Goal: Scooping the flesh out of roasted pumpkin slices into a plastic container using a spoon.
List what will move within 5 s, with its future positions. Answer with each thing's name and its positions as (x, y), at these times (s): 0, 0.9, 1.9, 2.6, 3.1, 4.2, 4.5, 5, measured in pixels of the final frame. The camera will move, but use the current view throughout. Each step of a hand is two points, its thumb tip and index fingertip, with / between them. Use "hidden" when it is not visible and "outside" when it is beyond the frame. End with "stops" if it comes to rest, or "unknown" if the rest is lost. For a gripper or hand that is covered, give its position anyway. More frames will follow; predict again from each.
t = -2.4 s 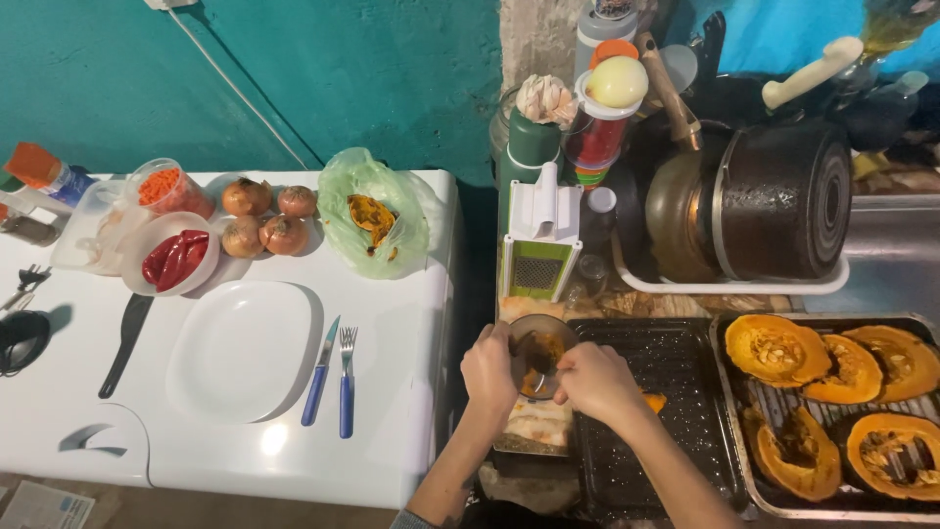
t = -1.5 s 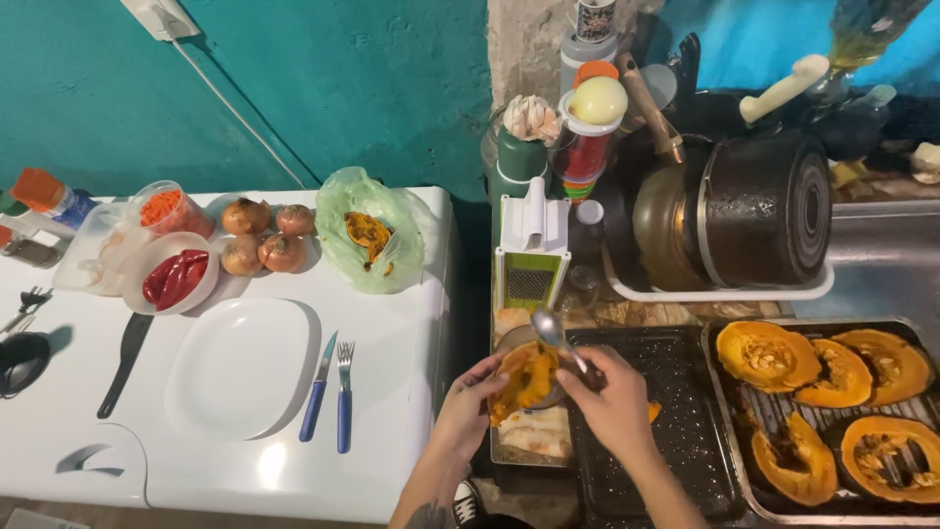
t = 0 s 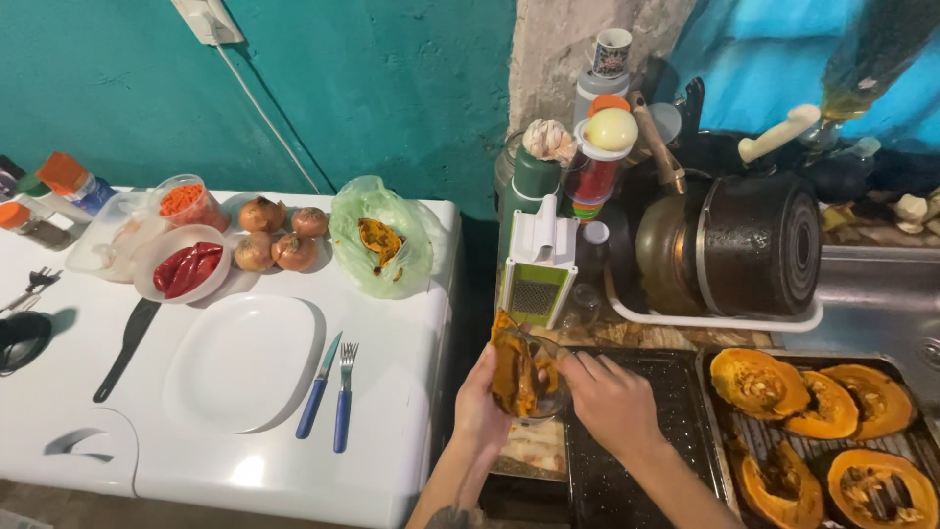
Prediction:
metal spoon: (549, 350) (538, 392) (540, 397) (545, 388) (541, 391) (534, 396) (539, 402) (539, 404)
left hand: (488, 346)/(519, 327) (478, 332)/(514, 321) (481, 334)/(499, 320) (479, 333)/(495, 319) (462, 338)/(501, 322) (473, 329)/(501, 318) stops
right hand: (574, 374)/(567, 365) (558, 394)/(560, 399) (565, 381)/(568, 382) (570, 399)/(579, 401) (562, 390)/(565, 387) (546, 395)/(557, 404) (554, 406)/(560, 409) (551, 404)/(561, 412)

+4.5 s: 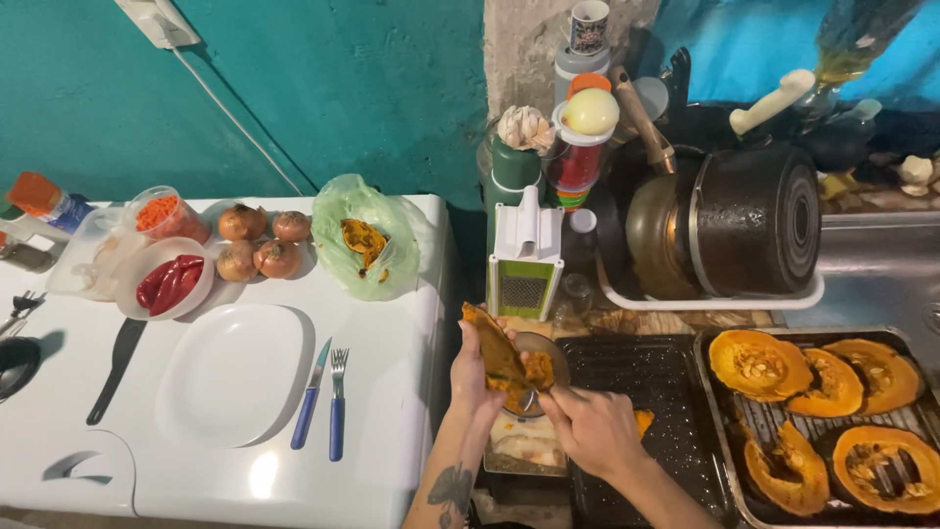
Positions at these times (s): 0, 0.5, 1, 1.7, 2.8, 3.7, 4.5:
metal spoon: (530, 395) (529, 398) (538, 388) (554, 367) (586, 349) (563, 354) (541, 348)
large roasted pumpkin piece: (496, 354) (500, 357) (504, 365) (495, 363) (479, 350) (468, 352) (511, 384)
left hand: (461, 322)/(487, 308) (464, 329)/(491, 314) (488, 340)/(507, 322) (478, 335)/(494, 319) (448, 326)/(488, 321) (452, 341)/(459, 324) (495, 365)/(503, 338)
right hand: (544, 400)/(552, 400) (542, 398)/(553, 404) (558, 382)/(573, 385) (568, 378)/(573, 383) (593, 370)/(584, 399) (571, 372)/(563, 386) (546, 362)/(556, 361)

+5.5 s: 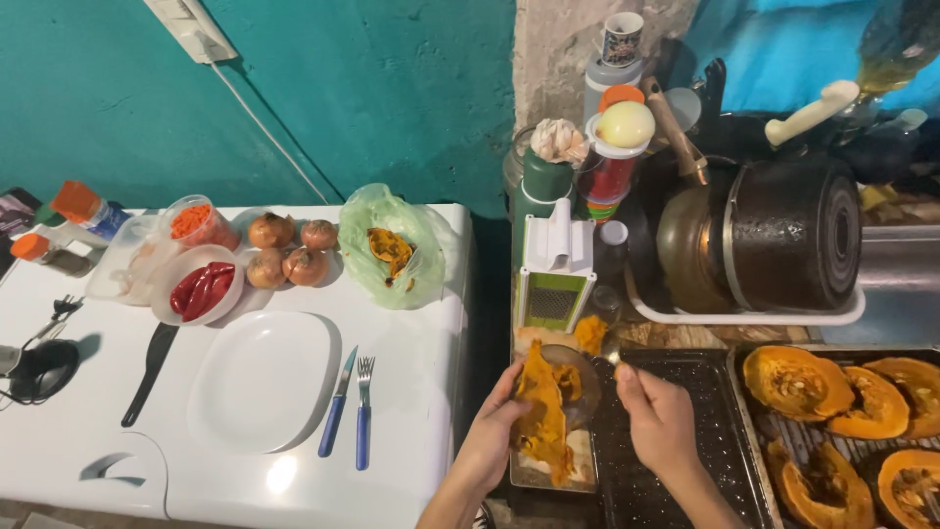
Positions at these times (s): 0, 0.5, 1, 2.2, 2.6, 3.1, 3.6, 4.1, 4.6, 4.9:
metal spoon: (613, 356) (574, 406) (580, 405) (677, 392) (654, 419) (618, 387) (609, 389) (614, 392) (614, 410) (602, 399)
large roasted pumpkin piece: (542, 411) (536, 418) (544, 400) (431, 300) (385, 250) (383, 239) stops
left hand: (528, 404)/(532, 360) (519, 377)/(540, 371) (526, 365)/(544, 360) (392, 292)/(417, 275) (360, 238)/(348, 235) (442, 315)/(436, 280) (574, 442)/(595, 379) (586, 426)/(597, 375) (582, 409)/(582, 361) (575, 405)/(581, 362)
right hand: (623, 370)/(629, 405) (589, 414)/(611, 417) (601, 415)/(622, 417) (686, 407)/(681, 443) (660, 433)/(660, 464) (627, 409)/(622, 418) (623, 392)/(619, 389) (642, 394)/(631, 396) (639, 420)/(631, 420) (623, 400)/(617, 399)

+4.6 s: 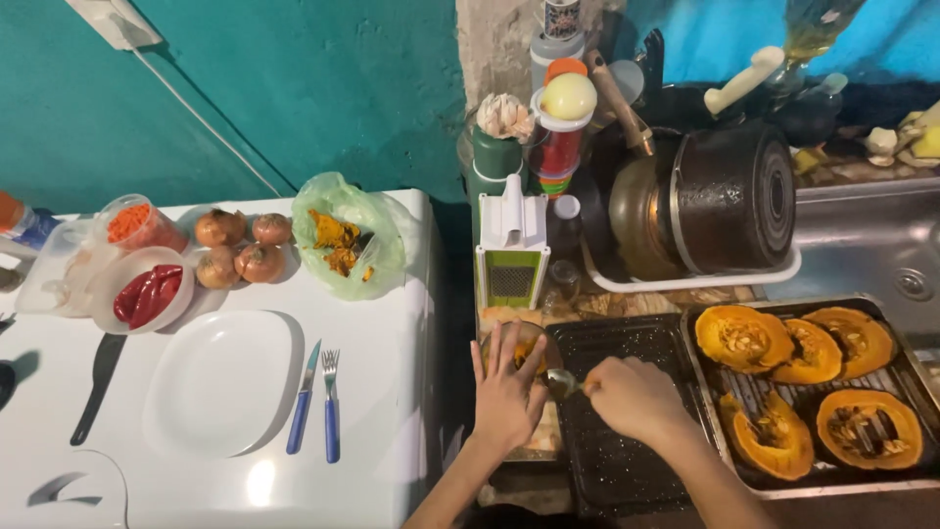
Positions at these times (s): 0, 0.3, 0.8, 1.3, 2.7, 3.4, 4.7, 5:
metal spoon: (573, 384) (561, 373) (556, 375) (537, 374) hidden (527, 371) (569, 396) (537, 397)
left hand: (542, 385)/(540, 339) (535, 382)/(539, 340) (482, 391)/(494, 347) (478, 400)/(485, 361) (468, 409)/(477, 365) (488, 401)/(469, 354) (488, 392)/(466, 351) (499, 388)/(460, 341)
right hand: (597, 390)/(590, 392) (581, 373)/(576, 372) (579, 378)/(577, 381) (556, 406)/(550, 391) (536, 366)/(535, 362) (541, 394)/(536, 387) (582, 417)/(578, 404) (565, 421)/(554, 402)

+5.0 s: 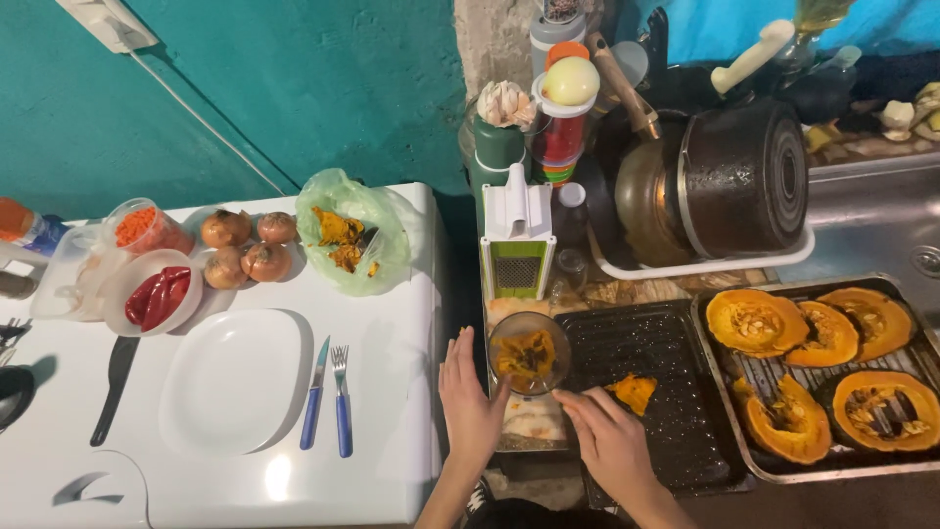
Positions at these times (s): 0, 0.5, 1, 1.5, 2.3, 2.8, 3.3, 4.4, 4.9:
metal spoon: (545, 385) (543, 375) (554, 364) (550, 375) (553, 369) (530, 371) (537, 354) (564, 333) (503, 356)
left hand: (507, 376)/(466, 330) (506, 405)/(513, 357) (500, 378)/(526, 342) (500, 380)/(505, 335) (505, 377)/(516, 342) (487, 360)/(507, 333) (482, 361)/(505, 345) (505, 364)/(510, 338) (511, 358)/(525, 356)
right hand: (574, 408)/(562, 390) (561, 391)/(564, 387) (575, 372)/(574, 373) (569, 388)/(578, 382) (577, 392)/(585, 387) (550, 381)/(557, 371) (552, 361)/(558, 355) (589, 360)/(589, 368) (547, 400)/(546, 390)

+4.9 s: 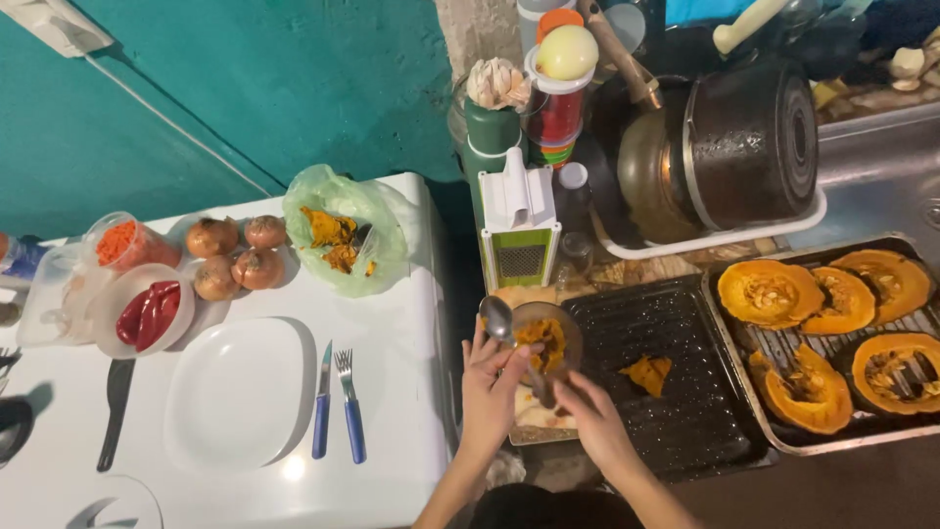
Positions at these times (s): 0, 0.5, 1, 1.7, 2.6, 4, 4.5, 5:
metal spoon: (515, 347) (644, 358) (644, 337) (658, 342) (559, 330) (558, 331) (573, 353) (575, 330)
small roasted pumpkin piece: (648, 375) (648, 375) (653, 383) (643, 400) (534, 344) (533, 335) (531, 331) (527, 329)
left hand: (527, 351)/(540, 347) (566, 400)/(566, 361) (621, 412)/(615, 383) (593, 409)/(591, 384) (516, 331)/(532, 324) (520, 326)/(535, 313) (528, 347)/(535, 319) (522, 331)/(514, 304)
right hand: (563, 388)/(560, 378) (627, 391)/(626, 385) (643, 376)/(651, 357) (640, 388)/(652, 373) (609, 367)/(575, 328) (609, 366)/(576, 326) (630, 379)/(590, 346) (616, 363)/(589, 328)

